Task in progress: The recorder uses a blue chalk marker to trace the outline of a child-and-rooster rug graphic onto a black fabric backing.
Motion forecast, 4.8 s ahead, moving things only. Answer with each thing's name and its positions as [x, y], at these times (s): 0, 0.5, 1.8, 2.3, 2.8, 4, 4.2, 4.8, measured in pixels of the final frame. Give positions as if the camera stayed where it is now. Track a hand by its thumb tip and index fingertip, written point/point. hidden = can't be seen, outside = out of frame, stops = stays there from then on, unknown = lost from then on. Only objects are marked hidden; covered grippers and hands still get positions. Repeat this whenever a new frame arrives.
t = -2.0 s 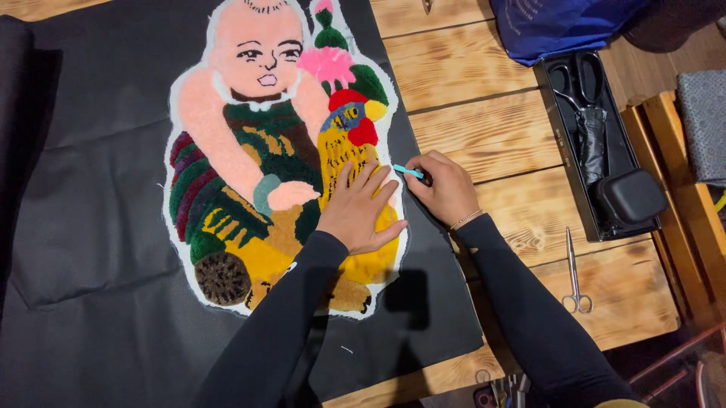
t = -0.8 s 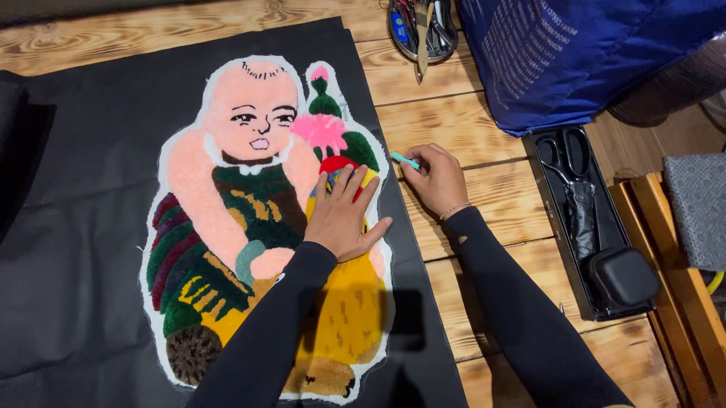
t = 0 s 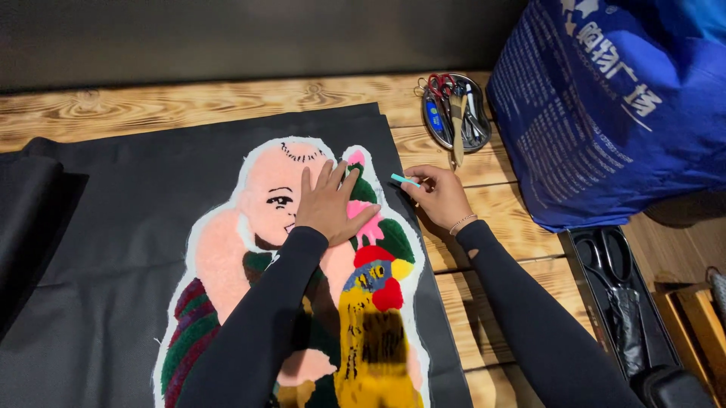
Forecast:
light blue chalk marker: [406, 181] [344, 132] [243, 128] [242, 133] [262, 126] [296, 122] [300, 120] [329, 136]
left hand: [376, 210]/[354, 170] [319, 171]/[294, 139] [302, 158]/[283, 137] [302, 160]/[283, 139] [303, 157]/[280, 133] [306, 159]/[282, 130] [311, 158]/[287, 131] [315, 159]/[296, 134]
right hand: [404, 186]/[406, 177] [343, 135]/[342, 128] [245, 132]/[242, 128] [246, 136]/[243, 133] [268, 128]/[264, 124] [299, 123]/[298, 121] [303, 124]/[301, 122] [331, 139]/[329, 136]

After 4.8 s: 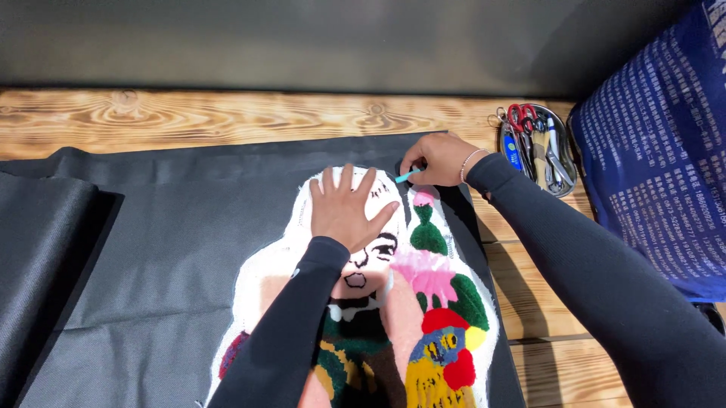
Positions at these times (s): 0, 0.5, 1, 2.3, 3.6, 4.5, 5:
light blue chalk marker: [407, 176] [412, 192] [413, 213] [452, 193] [476, 259] [507, 298] [521, 321]
left hand: [394, 205]/[371, 170] [390, 211]/[390, 185] [390, 211]/[391, 184] [398, 216]/[397, 188] [470, 299]/[465, 266] [499, 341]/[498, 306] [504, 349]/[503, 321]
right hand: [410, 180]/[406, 174] [415, 198]/[413, 189] [421, 218]/[417, 212] [459, 196]/[459, 192] [487, 268]/[487, 262] [520, 307]/[515, 299] [532, 331]/[529, 321]

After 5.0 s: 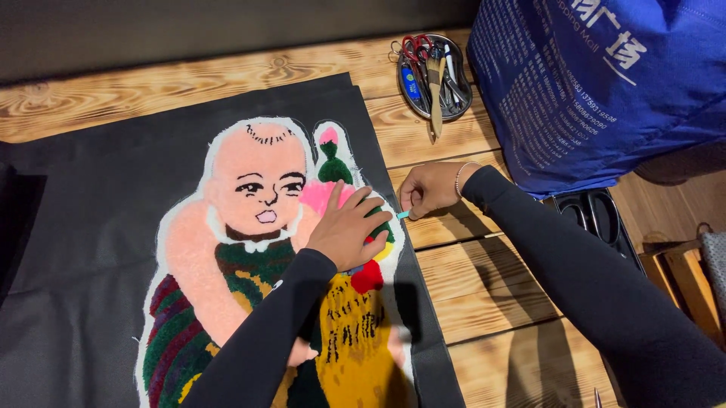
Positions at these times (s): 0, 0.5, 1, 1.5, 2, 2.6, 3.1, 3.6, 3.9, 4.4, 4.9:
light blue chalk marker: [404, 214] [410, 232] [412, 252] [447, 222] [571, 276] outside outside outside outside outside outside
left hand: [385, 237]/[387, 216] [397, 256]/[395, 230] [403, 261]/[398, 231] [422, 282]/[428, 264] [572, 375]/[559, 363] outside unknown
right hand: [412, 220]/[412, 213] [421, 242]/[420, 236] [430, 262]/[431, 258] [465, 234]/[454, 231] [675, 325]/[644, 315] outside unknown

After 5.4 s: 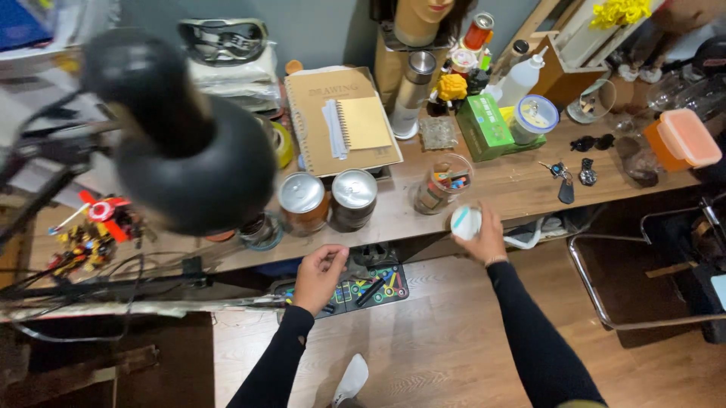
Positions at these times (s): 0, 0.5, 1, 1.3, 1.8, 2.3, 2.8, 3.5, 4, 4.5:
light blue chalk marker: [461, 220] [288, 320] outside [3, 384] outside stops
round white lid: [465, 222] [258, 335] outside outside outside stops
left hand: [345, 254]/[347, 252] [198, 345]/[197, 313] outside outside outside outside outside outside outside outside
right hand: [452, 238]/[481, 199] [249, 367]/[244, 307] outside outside outside outside outside outside outside outside

